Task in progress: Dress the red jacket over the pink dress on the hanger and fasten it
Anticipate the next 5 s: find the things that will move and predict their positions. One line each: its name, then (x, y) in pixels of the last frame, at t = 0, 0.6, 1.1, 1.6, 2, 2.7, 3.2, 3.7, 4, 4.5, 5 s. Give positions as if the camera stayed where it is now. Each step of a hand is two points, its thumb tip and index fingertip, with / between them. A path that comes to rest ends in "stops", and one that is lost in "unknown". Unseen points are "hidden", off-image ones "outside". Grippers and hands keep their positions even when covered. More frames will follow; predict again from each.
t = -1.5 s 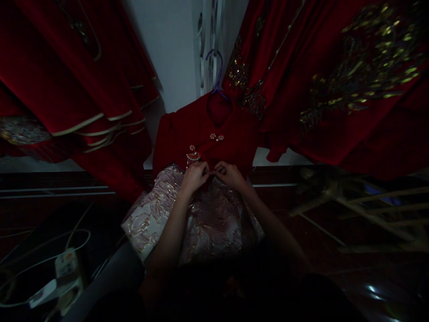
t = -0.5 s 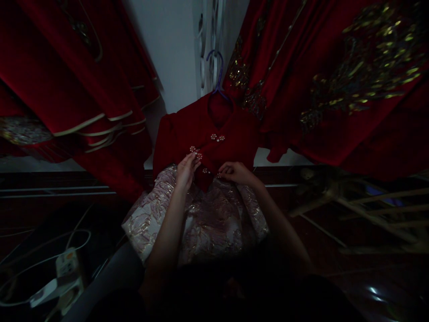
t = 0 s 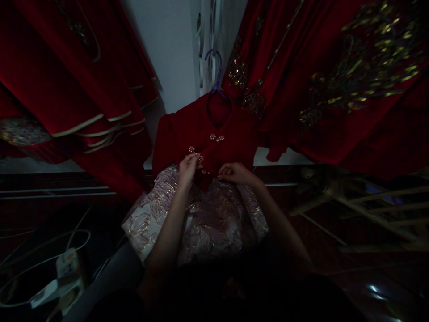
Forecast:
red jacket: (206, 141) (211, 149) (212, 149) (212, 149) (217, 146) (213, 146) (205, 121) (201, 114) (202, 116) (170, 162) (170, 162)
pink brocade dress: (204, 219) (204, 219) (204, 219) (204, 219) (204, 219) (204, 219) (204, 219) (204, 219) (204, 219) (209, 204) (210, 203)
left hand: (199, 155)/(200, 155) (220, 139)/(225, 138) (222, 141)/(223, 140) (220, 139)/(221, 138) (223, 138)/(224, 138) (218, 138)/(218, 138) unknown
right hand: (220, 177)/(219, 175) (225, 180)/(223, 178) (227, 179)/(226, 176) (228, 178)/(226, 177) (232, 171)/(230, 170) (233, 148)/(232, 147) (219, 120)/(234, 114) (251, 119)/(247, 114) (248, 124)/(248, 121) (260, 116)/(257, 116) (268, 122)/(267, 123)

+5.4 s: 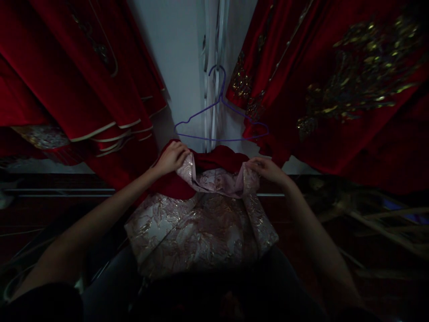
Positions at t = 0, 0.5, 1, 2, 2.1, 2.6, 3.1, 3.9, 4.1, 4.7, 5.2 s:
pink brocade dress: (209, 219) (212, 222) (212, 219) (214, 218) (213, 218) (211, 219) (211, 209) stops
left hand: (189, 154)/(190, 155) (227, 158)/(226, 157) (218, 168)/(219, 170) (223, 164)/(223, 167) (223, 164)/(224, 166) (222, 164)/(223, 165) (162, 134)/(163, 136) (159, 135)/(160, 138) (159, 136)/(160, 139) (181, 119)/(179, 122) (170, 161)/(169, 160)
right hand: (248, 165)/(247, 166) (259, 154)/(257, 156) (271, 152)/(271, 153) (252, 128)/(251, 131) (245, 125)/(244, 128) (246, 128)/(243, 129) (251, 125)/(248, 126) (256, 121)/(254, 122) stops

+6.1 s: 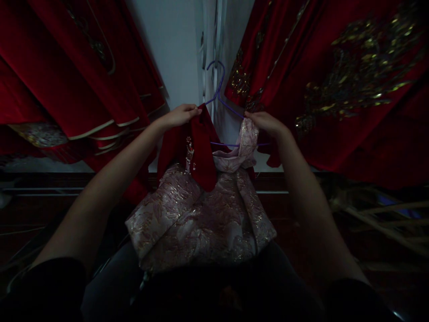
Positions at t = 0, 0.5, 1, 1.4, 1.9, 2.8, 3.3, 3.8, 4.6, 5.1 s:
red jacket: (193, 145) (191, 146) (200, 141) (203, 147) (204, 147) (208, 140) stops
left hand: (202, 110)/(197, 117) (195, 114)/(190, 121) (198, 118)/(192, 124) (202, 123)/(199, 126) (205, 128)/(201, 128) (205, 150)/(207, 142) (209, 150)/(206, 146) (212, 151)/(210, 145) (215, 150)/(216, 147) (217, 149)/(218, 145)
right hand: (243, 113)/(245, 123) (219, 129)/(225, 131) (242, 111)/(242, 108) (279, 129)/(278, 118) (260, 135)/(260, 130) (215, 148)/(214, 140) (215, 148)/(213, 141) (217, 149)/(213, 140) (218, 148)/(217, 139) (220, 148)/(219, 139)

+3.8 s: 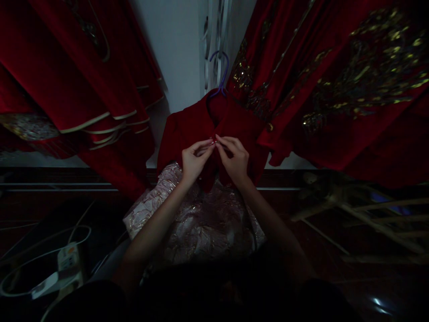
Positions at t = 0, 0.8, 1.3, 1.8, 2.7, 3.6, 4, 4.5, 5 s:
left hand: (215, 148)/(212, 141) (218, 146)/(219, 144) (220, 145)/(221, 142) (222, 143)/(220, 139) (222, 144)/(214, 141) (216, 147)/(216, 143) (216, 147)/(216, 146) (219, 147)/(218, 148) (219, 145)/(222, 146)
right hand: (220, 146)/(216, 136) (221, 145)/(220, 135) (223, 144)/(222, 135) (225, 143)/(225, 133) (231, 145)/(232, 138) (220, 145)/(222, 137) (222, 142)/(220, 136) (222, 145)/(228, 136) (226, 165)/(233, 146)

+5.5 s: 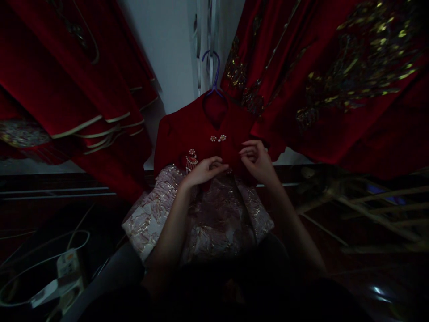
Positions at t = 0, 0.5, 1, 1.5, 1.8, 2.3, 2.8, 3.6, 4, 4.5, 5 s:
left hand: (226, 165)/(226, 166) (208, 164)/(213, 166) (195, 158)/(196, 154) (198, 157)/(196, 153) (196, 156)/(195, 153) (196, 160)/(195, 157) (201, 185)/(203, 174) (199, 179)/(202, 176) (198, 178)/(200, 176) (199, 179)/(197, 179) (198, 179)/(198, 179)
right hand: (243, 157)/(244, 145) (214, 176)/(218, 167) (209, 175)/(212, 169) (201, 156)/(199, 154) (200, 154)/(198, 152) (201, 156)/(199, 153) (219, 168)/(216, 167) (218, 177)/(217, 172) (212, 175)/(213, 173) (203, 176)/(205, 175) (204, 177)/(205, 176)

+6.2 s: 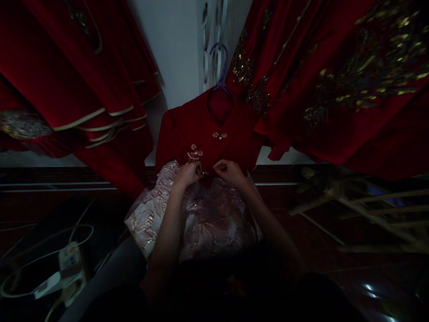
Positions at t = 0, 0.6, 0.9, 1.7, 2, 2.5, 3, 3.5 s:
left hand: (203, 176)/(202, 171) (202, 174)/(201, 173) (202, 174)/(202, 173) (198, 152)/(198, 151) (197, 152)/(198, 153) (197, 150)/(199, 154) (225, 139)/(223, 131) (225, 138)/(224, 133)
right hand: (216, 169)/(213, 168) (209, 175)/(209, 173) (209, 175)/(209, 173) (214, 183)/(217, 180) (214, 184)/(216, 180) (216, 184)/(217, 181) (226, 188)/(226, 185) (227, 186)/(223, 181)

